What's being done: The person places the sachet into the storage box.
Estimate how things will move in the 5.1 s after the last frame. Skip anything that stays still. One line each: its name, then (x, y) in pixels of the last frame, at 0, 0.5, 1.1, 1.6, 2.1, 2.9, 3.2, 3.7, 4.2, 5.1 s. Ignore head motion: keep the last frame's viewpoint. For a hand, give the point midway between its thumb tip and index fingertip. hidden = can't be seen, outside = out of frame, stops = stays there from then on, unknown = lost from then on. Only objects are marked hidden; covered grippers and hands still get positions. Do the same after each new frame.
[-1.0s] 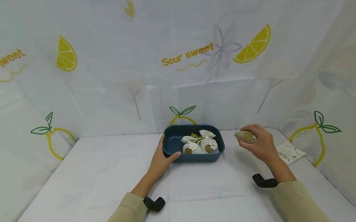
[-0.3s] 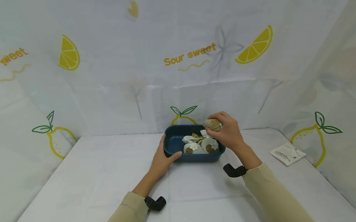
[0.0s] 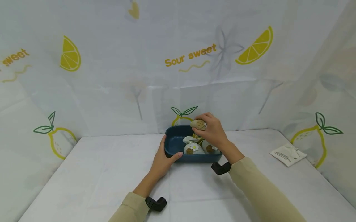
tan burlap sachet with daisy: (199, 125) (188, 131) (185, 136) (185, 137) (188, 136) stops
flat white printed sachet packet: (289, 154) (289, 154) (289, 154) (289, 154) (289, 154) (289, 154) (289, 154) (289, 154) (285, 153) (281, 154)
right hand: (198, 125) (187, 131) (186, 133) (190, 140) (204, 137) (252, 131) (270, 130) (286, 143) (287, 149) (280, 152)

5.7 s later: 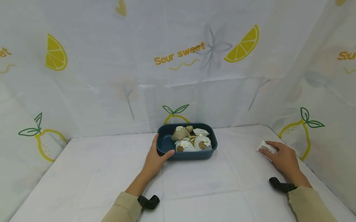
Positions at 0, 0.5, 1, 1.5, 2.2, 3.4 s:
flat white printed sachet packet: (267, 148) (263, 148) (249, 141) (237, 133) (200, 127) (168, 142)
right hand: (268, 147) (266, 146) (252, 139) (238, 131) (201, 126) (170, 148)

